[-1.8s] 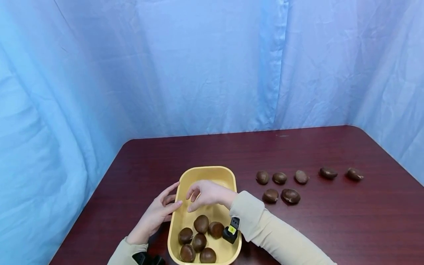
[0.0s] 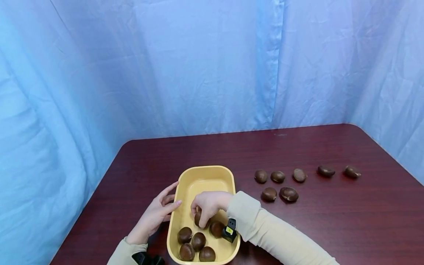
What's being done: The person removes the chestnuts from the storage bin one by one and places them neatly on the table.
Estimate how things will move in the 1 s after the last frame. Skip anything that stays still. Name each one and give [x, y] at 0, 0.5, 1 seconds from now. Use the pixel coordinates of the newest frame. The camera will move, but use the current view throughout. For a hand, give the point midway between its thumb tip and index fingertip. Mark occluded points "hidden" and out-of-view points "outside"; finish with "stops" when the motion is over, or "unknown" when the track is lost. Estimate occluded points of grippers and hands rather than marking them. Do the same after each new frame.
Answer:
brown chestnut: [201, 219] [197, 208] [196, 194]
right hand: [204, 222] [201, 216] [196, 201]

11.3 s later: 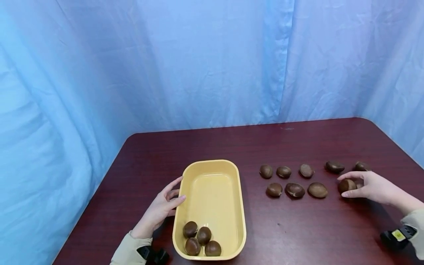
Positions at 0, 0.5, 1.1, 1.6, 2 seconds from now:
right hand: [340, 187] [338, 188] [344, 189] [327, 178] [276, 171]

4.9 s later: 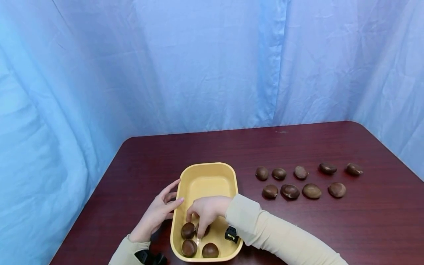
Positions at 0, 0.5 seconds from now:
brown chestnut: [202, 230] [200, 217]
right hand: [199, 229] [205, 222]

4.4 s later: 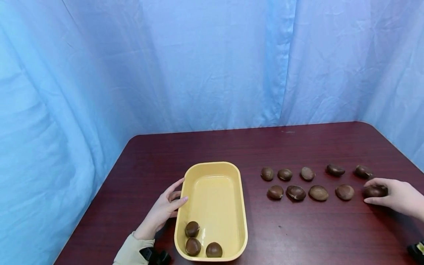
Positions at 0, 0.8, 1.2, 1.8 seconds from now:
brown chestnut: [375, 191] [381, 190] [382, 200] hidden
right hand: [368, 193] [372, 189] [356, 183] [296, 178]

